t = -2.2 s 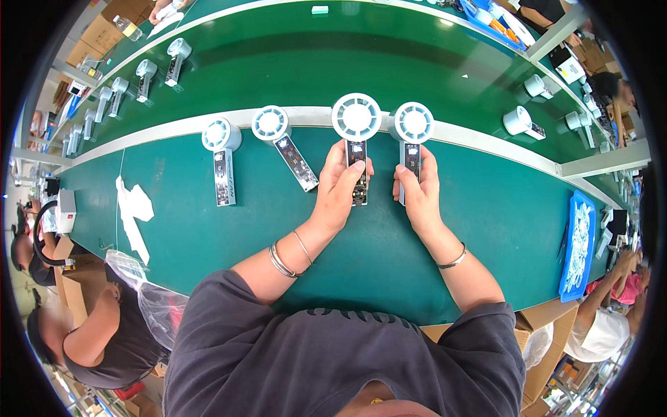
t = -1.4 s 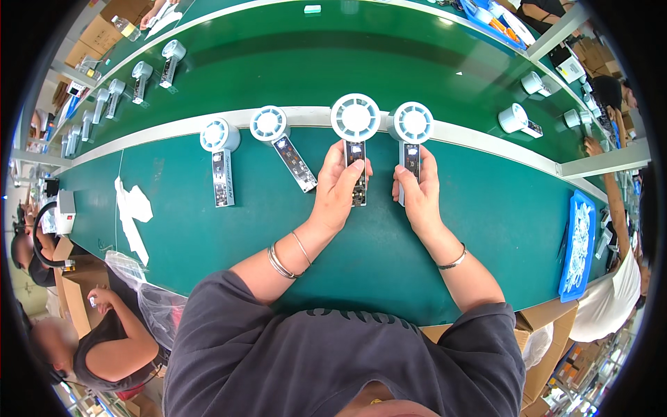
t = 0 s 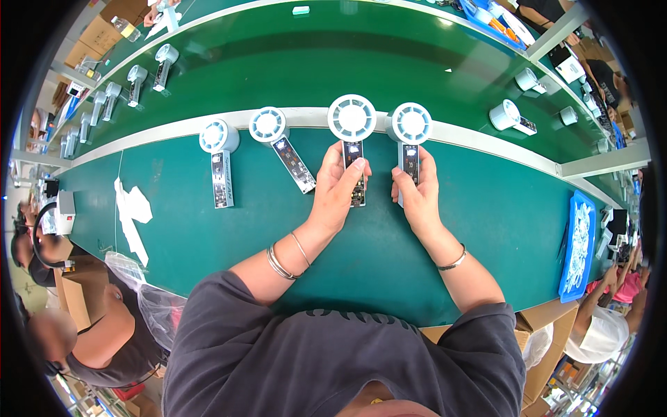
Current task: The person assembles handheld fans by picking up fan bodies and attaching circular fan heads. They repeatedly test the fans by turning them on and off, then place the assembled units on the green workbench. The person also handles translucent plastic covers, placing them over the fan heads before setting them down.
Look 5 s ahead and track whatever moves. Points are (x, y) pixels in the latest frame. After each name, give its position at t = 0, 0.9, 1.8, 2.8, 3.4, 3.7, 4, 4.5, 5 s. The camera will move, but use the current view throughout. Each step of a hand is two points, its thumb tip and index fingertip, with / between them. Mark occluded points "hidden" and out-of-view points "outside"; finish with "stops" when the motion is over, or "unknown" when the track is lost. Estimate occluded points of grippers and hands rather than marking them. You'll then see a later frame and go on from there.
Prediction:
pale blue handheld fan: (410, 146) (390, 148) (428, 145) (434, 147) (436, 148) stops
left hand: (358, 158)/(360, 147) (390, 167)/(390, 148) (423, 245)/(427, 233) stops
right hand: (395, 170)/(409, 148) (401, 166)/(387, 160) (432, 160)/(422, 154) (435, 163)/(431, 148) (436, 164)/(435, 146) (437, 166)/(436, 147) (436, 169)/(433, 150) stops

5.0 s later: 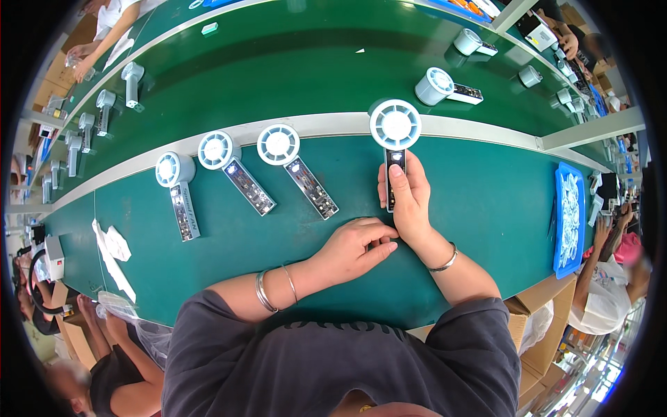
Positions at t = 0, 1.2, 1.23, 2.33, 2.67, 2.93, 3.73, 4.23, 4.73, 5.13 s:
pale blue handheld fan: (395, 149) (395, 148) (394, 148) (390, 152) (389, 153) (389, 151) (392, 144) (393, 150) (223, 212) (136, 212)
pale blue handheld fan: (446, 89) (446, 89) (446, 89) (446, 89) (446, 89) (446, 89) (446, 89) (446, 89) (446, 89) (398, 84)
left hand: (392, 246)/(397, 238) (393, 246)/(397, 238) (393, 246)/(397, 238) (390, 245)/(395, 236) (390, 245)/(395, 236) (390, 245)/(395, 236) (389, 244)/(394, 234) (372, 228)/(364, 190) (235, 235)/(231, 193) (144, 215)/(147, 213)
right hand: (395, 166)/(388, 148) (395, 166)/(388, 149) (395, 166)/(388, 149) (390, 169)/(386, 148) (389, 171)/(385, 150) (390, 169)/(386, 148) (394, 160)/(387, 145) (380, 181)/(381, 154) (295, 241)/(274, 188) (418, 93)/(415, 78)

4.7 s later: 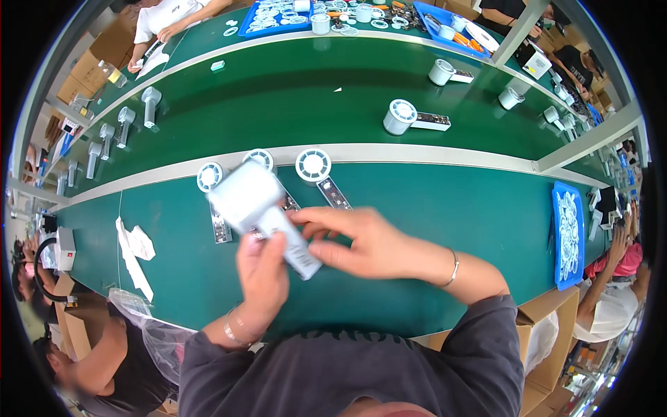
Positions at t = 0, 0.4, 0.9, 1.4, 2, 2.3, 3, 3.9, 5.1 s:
pale blue handheld fan: (323, 180) (323, 180) (323, 180) (323, 180) (323, 180) (323, 180) (326, 176) (423, 290) (421, 294)
pale blue handheld fan: (265, 214) (165, 215) (181, 212) (180, 211) (184, 211) stops
pale blue handheld fan: (262, 164) (262, 164) (262, 164) (262, 164) (262, 164) (262, 164) (278, 176) (270, 297) (266, 299)
pale blue handheld fan: (413, 119) (409, 119) (515, 166) (525, 182) stops
pale blue handheld fan: (448, 73) (448, 73) (448, 73) (448, 73) (449, 82) (476, 176) (481, 188) stops
left hand: (276, 232)/(272, 199) (173, 219)/(175, 218) (186, 215)/(188, 218) (186, 211)/(188, 219) (190, 213)/(186, 217) (190, 209)/(176, 199) (293, 188)/(276, 189) (261, 310)/(265, 280) (264, 317)/(263, 286)
right hand: (324, 242)/(310, 198) (425, 127)/(423, 113) (512, 185)/(520, 188) (482, 104)/(487, 90) (462, 99)/(470, 91) (480, 188)/(493, 184) (335, 205)/(347, 189) (431, 311)/(430, 277) (430, 316)/(427, 284)

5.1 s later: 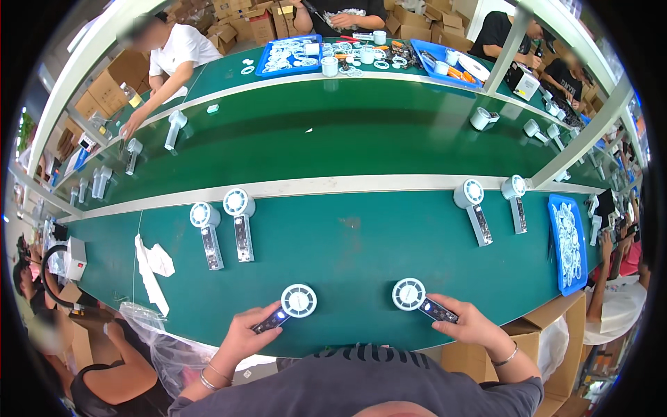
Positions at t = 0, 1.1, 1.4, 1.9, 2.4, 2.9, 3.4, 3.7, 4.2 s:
pale blue handheld fan: (425, 303) (428, 313) (427, 312) (564, 409) (426, 277) (549, 193) (480, 163) (421, 262) (537, 175)
pale blue handheld fan: (283, 312) (279, 328) (289, 322) (152, 384) (319, 275) (278, 197) (348, 172) (330, 258) (264, 174)
left hand: (279, 333)/(278, 305) (275, 343)/(280, 317) (278, 340)/(278, 315) (219, 348)/(179, 309) (312, 293)/(316, 265) (282, 246)/(231, 218) (345, 213)/(329, 178) (321, 273)/(324, 248) (288, 224)/(244, 205)
right hand: (436, 326)/(431, 297) (441, 331)/(435, 303) (439, 331)/(435, 303) (531, 384)/(548, 343) (433, 296)/(435, 267) (522, 287)/(523, 232) (470, 233)/(488, 175) (425, 281)/(427, 254) (520, 257)/(531, 215)

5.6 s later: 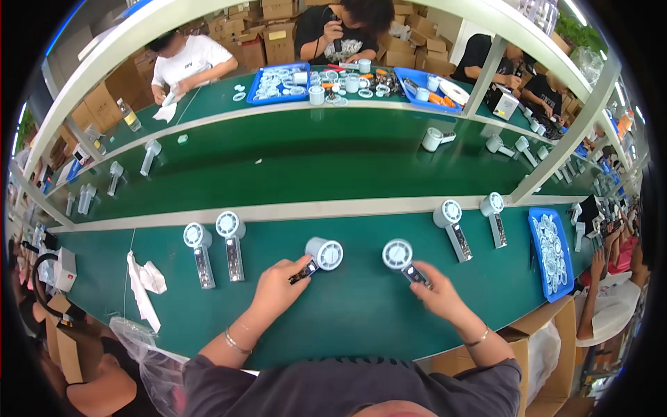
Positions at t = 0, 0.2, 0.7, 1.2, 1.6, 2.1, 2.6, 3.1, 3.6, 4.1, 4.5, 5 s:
pale blue handheld fan: (406, 265) (477, 241) (563, 323) (594, 269) (567, 372) (449, 147) (375, 144) (348, 158) (343, 129) (353, 140) stops
pale blue handheld fan: (316, 263) (288, 225) (162, 363) (140, 252) (182, 399) (268, 161) (295, 156) (270, 152) (285, 142) (275, 151) stops
pale blue handheld fan: (231, 241) (231, 241) (231, 241) (231, 241) (231, 241) (231, 241) (231, 241) (231, 241) (231, 241) (231, 241) (229, 239) (254, 255)
pale blue handheld fan: (452, 226) (452, 226) (452, 226) (452, 226) (452, 226) (452, 226) (452, 226) (452, 226) (452, 226) (452, 226) (454, 223) (432, 252)
left hand: (306, 277)/(306, 250) (288, 258)/(276, 234) (197, 370)/(167, 338) (163, 319)/(154, 254) (189, 397)/(163, 410) (268, 193)/(247, 163) (296, 175)/(286, 155) (291, 179)/(258, 157) (291, 156)/(285, 157) (251, 254)/(237, 234) (239, 260)/(229, 262) (251, 269)/(250, 259)
right hand: (418, 283)/(419, 258) (462, 286)/(477, 256) (521, 350)/(525, 301) (566, 310)/(570, 278) (539, 365)/(562, 320) (464, 179)/(446, 153) (417, 165)/(397, 166) (387, 188)/(393, 178) (344, 147)/(354, 151) (435, 207)/(444, 196) (452, 246)/(458, 238) (436, 283)/(431, 257)

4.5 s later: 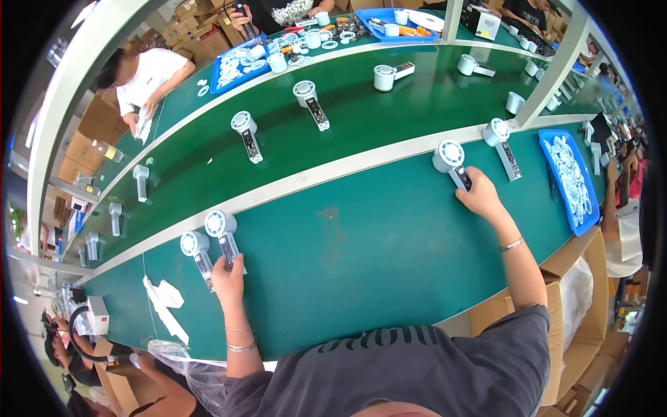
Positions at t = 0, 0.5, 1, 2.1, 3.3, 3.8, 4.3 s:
pale blue handheld fan: (225, 238) (250, 247) (272, 278) (250, 290) (158, 400) (152, 306) (294, 199)
pale blue handheld fan: (454, 167) (427, 211) (422, 228) (437, 231) (578, 379) (599, 256) (622, 243)
left hand: (239, 256)/(231, 260) (249, 264)/(248, 253) (274, 296)/(266, 277) (252, 310)/(239, 293) (174, 356)/(155, 326) (201, 359)/(166, 306) (304, 209)/(297, 195)
right hand: (461, 190)/(466, 179) (446, 240)/(435, 210) (439, 256)/(435, 225) (456, 259)/(455, 226) (555, 365)/(592, 328) (525, 300)/(535, 225) (582, 256)/(618, 197)

